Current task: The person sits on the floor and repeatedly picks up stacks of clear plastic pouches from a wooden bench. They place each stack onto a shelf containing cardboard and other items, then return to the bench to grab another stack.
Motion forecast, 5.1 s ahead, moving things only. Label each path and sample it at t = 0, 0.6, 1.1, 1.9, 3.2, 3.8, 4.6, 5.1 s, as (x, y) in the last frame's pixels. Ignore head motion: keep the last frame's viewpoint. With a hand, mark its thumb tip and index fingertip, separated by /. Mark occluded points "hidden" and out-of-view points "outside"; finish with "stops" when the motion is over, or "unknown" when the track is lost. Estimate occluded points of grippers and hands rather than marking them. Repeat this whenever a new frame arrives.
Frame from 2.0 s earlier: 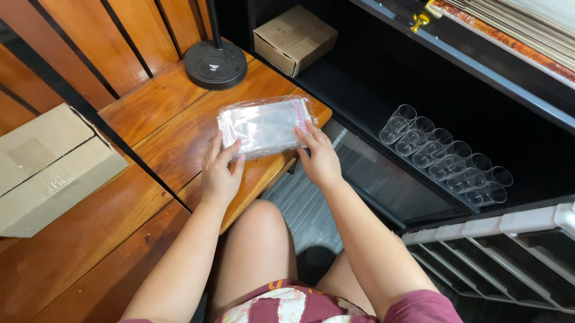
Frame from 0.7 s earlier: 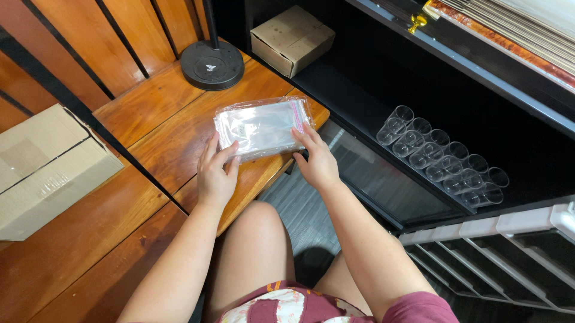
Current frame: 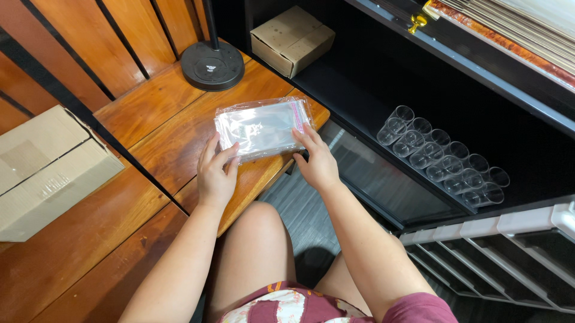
pack of clear plastic pouches with pink strip and label: (262, 128) (262, 129) (261, 130) (257, 129) (251, 120) (327, 58) outside outside
left hand: (237, 158)/(238, 145) (236, 158)/(237, 146) (229, 156)/(226, 143) (218, 156)/(217, 146) (221, 153)/(210, 130) (276, 102)/(266, 66) outside outside
right hand: (295, 157)/(293, 130) (297, 146)/(294, 131) (293, 147)/(295, 139) (297, 137)/(307, 118) (287, 140)/(292, 120) (374, 103)/(387, 76) outside outside

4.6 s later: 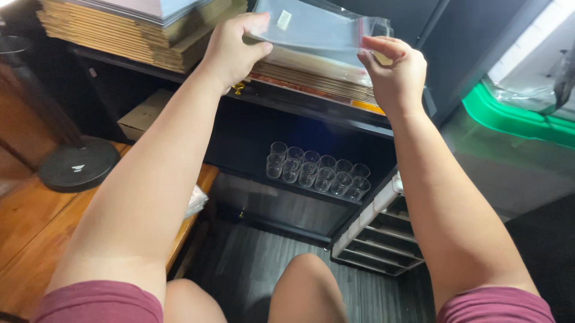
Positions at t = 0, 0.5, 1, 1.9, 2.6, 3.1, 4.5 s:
pack of clear plastic pouches with pink strip and label: (316, 29) (328, 29) (325, 48) (319, 63) stops
pack of clear plastic pouches: (195, 201) (195, 201) (195, 201) (195, 201) (143, 212) stops
left hand: (271, 46)/(267, 13) (274, 30)/(285, 14) (286, 43)/(285, 36) (224, 175)/(220, 158) (131, 245)/(111, 229) (128, 246)/(111, 233) (126, 245)/(112, 235)
right hand: (361, 52)/(363, 41) (367, 57)/(365, 46) (367, 66)/(363, 58) (268, 146)/(273, 115) (185, 216)/(180, 197) (175, 220)/(171, 201) (178, 218)/(173, 204)

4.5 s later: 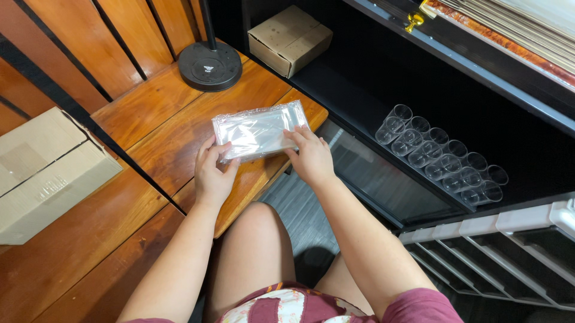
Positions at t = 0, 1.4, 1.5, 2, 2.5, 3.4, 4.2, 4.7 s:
left hand: (238, 157)/(230, 144) (239, 160)/(230, 147) (238, 161)/(230, 147) (239, 161)/(230, 146) (238, 160)/(229, 146) (237, 161)/(229, 146) (234, 158)/(227, 144) (236, 140)/(230, 129)
right hand: (285, 150)/(285, 135) (285, 151)/(285, 135) (285, 151)/(285, 135) (286, 151)/(285, 136) (286, 152)/(285, 136) (285, 150)/(285, 136) (287, 147)/(285, 129) (299, 136)/(302, 117)

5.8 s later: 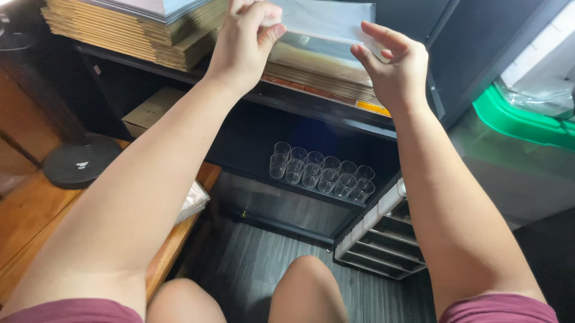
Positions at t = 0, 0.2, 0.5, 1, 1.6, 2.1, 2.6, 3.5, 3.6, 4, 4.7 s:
pack of clear plastic pouches: (322, 20) (330, 21) (334, 26) (335, 48) (326, 48) (324, 65) (324, 65) hidden hidden hidden hidden
pack of clear plastic pouches: (192, 201) (192, 201) (192, 201) (192, 201) (192, 201) (192, 201) (192, 201) (147, 207) stops
left hand: (282, 25)/(278, 17) (290, 24)/(292, 16) (296, 28)/(298, 23) (298, 46)/(298, 44) (284, 48)/(277, 33) (196, 171)/(193, 161) (120, 240)/(110, 232) (132, 242)/(116, 228) (132, 243)/(116, 228) stops
right hand: (352, 46)/(363, 25) (356, 48)/(368, 28) (357, 52)/(366, 36) (356, 62)/(363, 52) (369, 55)/(368, 50) (270, 140)/(269, 137) (200, 193)/(197, 185) (190, 207)/(185, 189) stops

